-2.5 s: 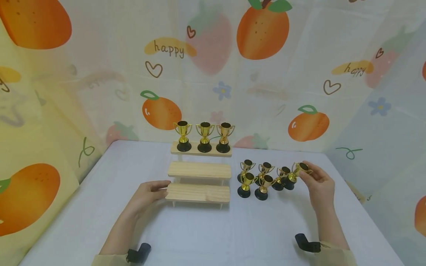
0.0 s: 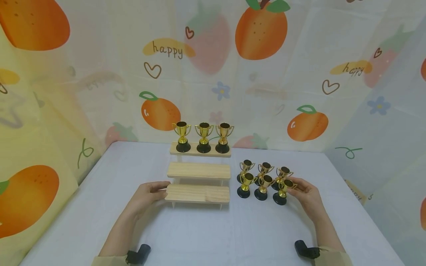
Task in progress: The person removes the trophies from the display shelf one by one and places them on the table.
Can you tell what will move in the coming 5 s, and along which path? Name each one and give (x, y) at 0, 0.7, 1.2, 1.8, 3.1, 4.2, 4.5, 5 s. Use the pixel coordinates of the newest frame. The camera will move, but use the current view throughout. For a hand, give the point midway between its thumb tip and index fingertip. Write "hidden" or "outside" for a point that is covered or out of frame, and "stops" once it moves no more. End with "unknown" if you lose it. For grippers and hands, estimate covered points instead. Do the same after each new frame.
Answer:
right hand: (281, 183) (282, 182) (287, 176) (282, 166) (242, 145) (224, 130) (221, 129) (220, 128)

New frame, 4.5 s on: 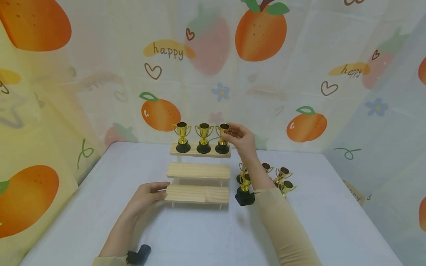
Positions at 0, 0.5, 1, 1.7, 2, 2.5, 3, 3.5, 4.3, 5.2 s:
small bronze-gold trophy: (223, 138) (223, 139) (224, 139) (228, 139) (231, 140) (237, 143) (246, 148) (249, 159) (248, 177) (249, 191)
right hand: (221, 129) (220, 128) (220, 129) (225, 130) (229, 131) (236, 134) (244, 140) (248, 151) (247, 168) (247, 182)

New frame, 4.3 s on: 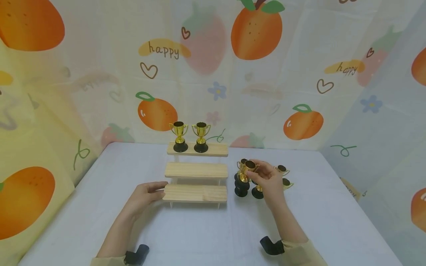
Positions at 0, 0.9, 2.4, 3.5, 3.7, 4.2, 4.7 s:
small bronze-gold trophy: (246, 175) (247, 189) (244, 196) stops
right hand: (244, 166) (245, 181) (242, 189) (241, 190) (242, 190) (242, 188) (246, 176)

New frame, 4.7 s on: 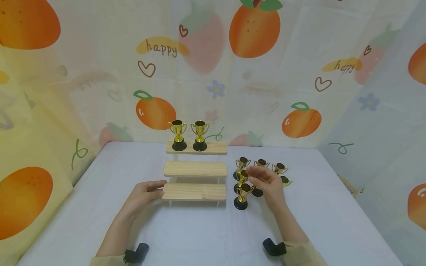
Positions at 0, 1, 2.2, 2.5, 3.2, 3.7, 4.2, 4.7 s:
right hand: (245, 174) (227, 154) (208, 131) (204, 129) (198, 126) (197, 126) (198, 126) (204, 127)

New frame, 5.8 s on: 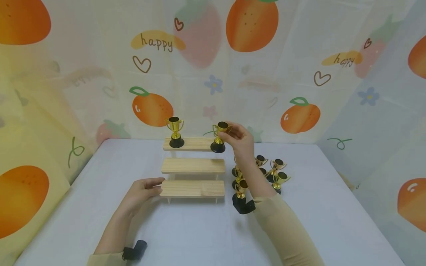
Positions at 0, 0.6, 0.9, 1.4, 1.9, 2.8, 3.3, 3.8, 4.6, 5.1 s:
small gold trophy: (220, 137) (233, 138) (236, 142) (248, 148) (258, 155) (269, 173) (268, 183) (266, 188) (262, 193) (261, 194)
right hand: (218, 128) (231, 131) (235, 134) (248, 140) (258, 148) (270, 165) (268, 176) (265, 180) (262, 186) (260, 187)

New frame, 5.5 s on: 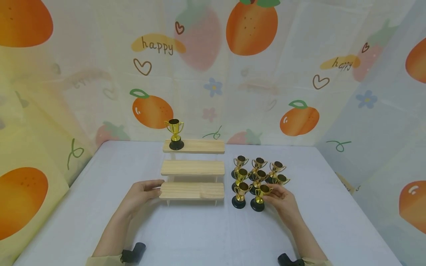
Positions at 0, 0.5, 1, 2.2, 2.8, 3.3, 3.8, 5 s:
right hand: (260, 191) (259, 191) (260, 190) (252, 174) (225, 161) (204, 147) (188, 131) (170, 125)

